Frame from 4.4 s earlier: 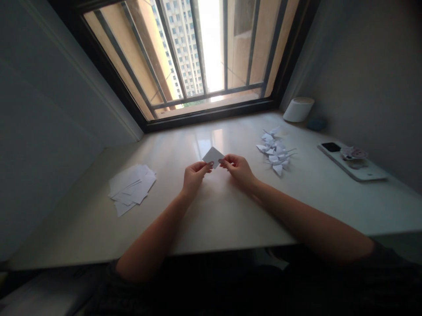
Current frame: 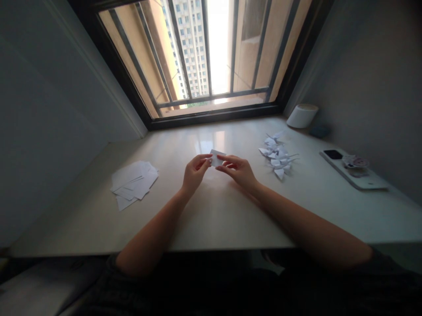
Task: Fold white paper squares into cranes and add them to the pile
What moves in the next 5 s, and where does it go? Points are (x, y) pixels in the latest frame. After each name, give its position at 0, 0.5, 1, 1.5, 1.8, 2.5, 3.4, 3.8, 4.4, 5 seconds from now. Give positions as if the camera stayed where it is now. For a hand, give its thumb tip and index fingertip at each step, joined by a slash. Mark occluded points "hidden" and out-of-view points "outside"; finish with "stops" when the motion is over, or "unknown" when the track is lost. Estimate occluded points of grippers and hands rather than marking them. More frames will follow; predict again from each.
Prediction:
right hand: (217, 169)/(216, 157) (218, 167)/(218, 160) (222, 161)/(220, 160) (221, 163)/(221, 162) (222, 162)/(222, 161) (222, 161)/(222, 161) (222, 161)/(223, 160) (222, 160)/(224, 160) (223, 160)/(226, 159) (221, 163)/(224, 163)

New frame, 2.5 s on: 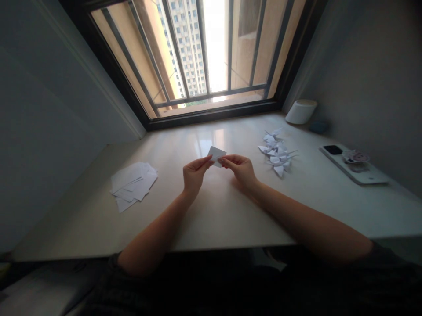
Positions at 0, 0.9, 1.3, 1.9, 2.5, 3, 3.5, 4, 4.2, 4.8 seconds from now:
left hand: (213, 162)/(210, 157) (214, 163)/(210, 154) (214, 163)/(210, 155) (215, 164)/(211, 155) (217, 165)/(207, 156) (218, 166)/(215, 162) (216, 164)/(214, 160) (217, 165)/(214, 159) (217, 165)/(215, 160) (220, 165)/(219, 165)
right hand: (220, 160)/(221, 159) (221, 160)/(222, 159) (221, 159)/(223, 159) (222, 159)/(225, 158) (220, 162)/(223, 161) (221, 161)/(225, 161) (220, 163)/(225, 156) (221, 161)/(224, 156) (223, 159)/(224, 154) (224, 159)/(225, 151)

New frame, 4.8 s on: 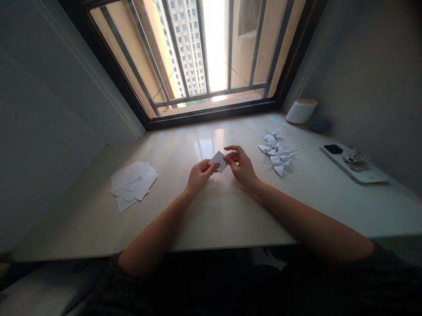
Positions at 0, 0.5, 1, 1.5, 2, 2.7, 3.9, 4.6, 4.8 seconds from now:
partly folded white paper square: (219, 162) (215, 164) (211, 162) (210, 160) (218, 156) (217, 156) (212, 155) stops
left hand: (220, 165)/(219, 165) (214, 161)/(215, 164) (210, 158)/(210, 162) (208, 158)/(209, 161) (221, 169)/(212, 150) (216, 164)/(213, 156) (211, 160)/(210, 158) stops
right hand: (224, 158)/(225, 151) (216, 164)/(221, 169) (215, 166)/(215, 164) (216, 168)/(213, 160) (224, 158)/(220, 154) (217, 165)/(216, 155) (219, 162)/(219, 158) stops

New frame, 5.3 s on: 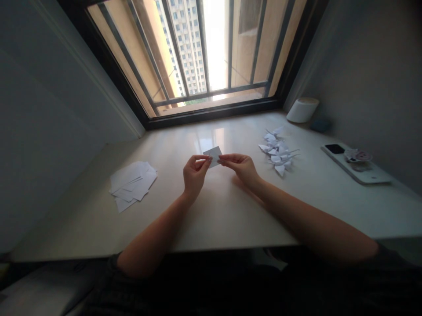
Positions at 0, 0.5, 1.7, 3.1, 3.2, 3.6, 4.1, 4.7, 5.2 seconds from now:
left hand: (212, 160)/(209, 160) (213, 162)/(201, 160) (213, 162)/(203, 162) (210, 161)/(202, 165) (209, 160)/(201, 164) (209, 160)/(201, 156) (216, 164)/(212, 153) (211, 160)/(209, 161) (211, 161)/(209, 161)

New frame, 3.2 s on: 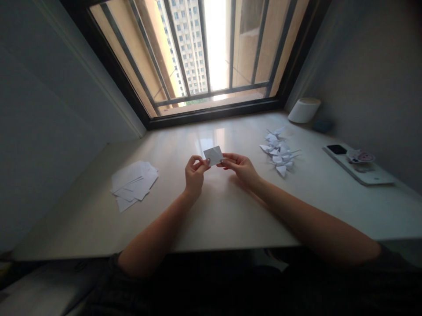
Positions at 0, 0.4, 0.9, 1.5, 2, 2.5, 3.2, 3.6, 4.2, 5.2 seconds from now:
left hand: (211, 160)/(202, 164) (210, 160)/(202, 156) (217, 164)/(213, 153) (212, 160)/(210, 161) (213, 160)/(210, 161) (212, 160)/(208, 162) (212, 159)/(207, 162) (211, 159)/(201, 161) (215, 161)/(211, 157) (215, 161)/(210, 154)

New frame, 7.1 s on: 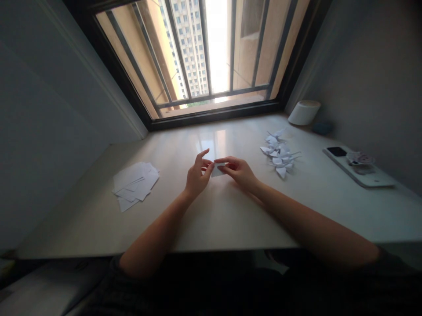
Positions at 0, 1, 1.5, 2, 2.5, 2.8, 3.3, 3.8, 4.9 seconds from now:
partly folded white paper square: (217, 169) (219, 159) stops
left hand: (215, 166)/(211, 151) (214, 164)/(212, 158) (214, 163)/(213, 158) (213, 163)/(211, 157) (213, 162)/(212, 156) (213, 162)/(211, 156) (214, 162)/(211, 156) (214, 162)/(212, 156) (218, 164)/(215, 159)
right hand: (219, 167)/(216, 163) (220, 166)/(220, 162) (223, 161)/(223, 161) (222, 162)/(222, 161) (222, 161)/(223, 161) (222, 161)/(223, 162) (222, 162)/(223, 163) (222, 162)/(224, 162) (223, 162)/(230, 162)

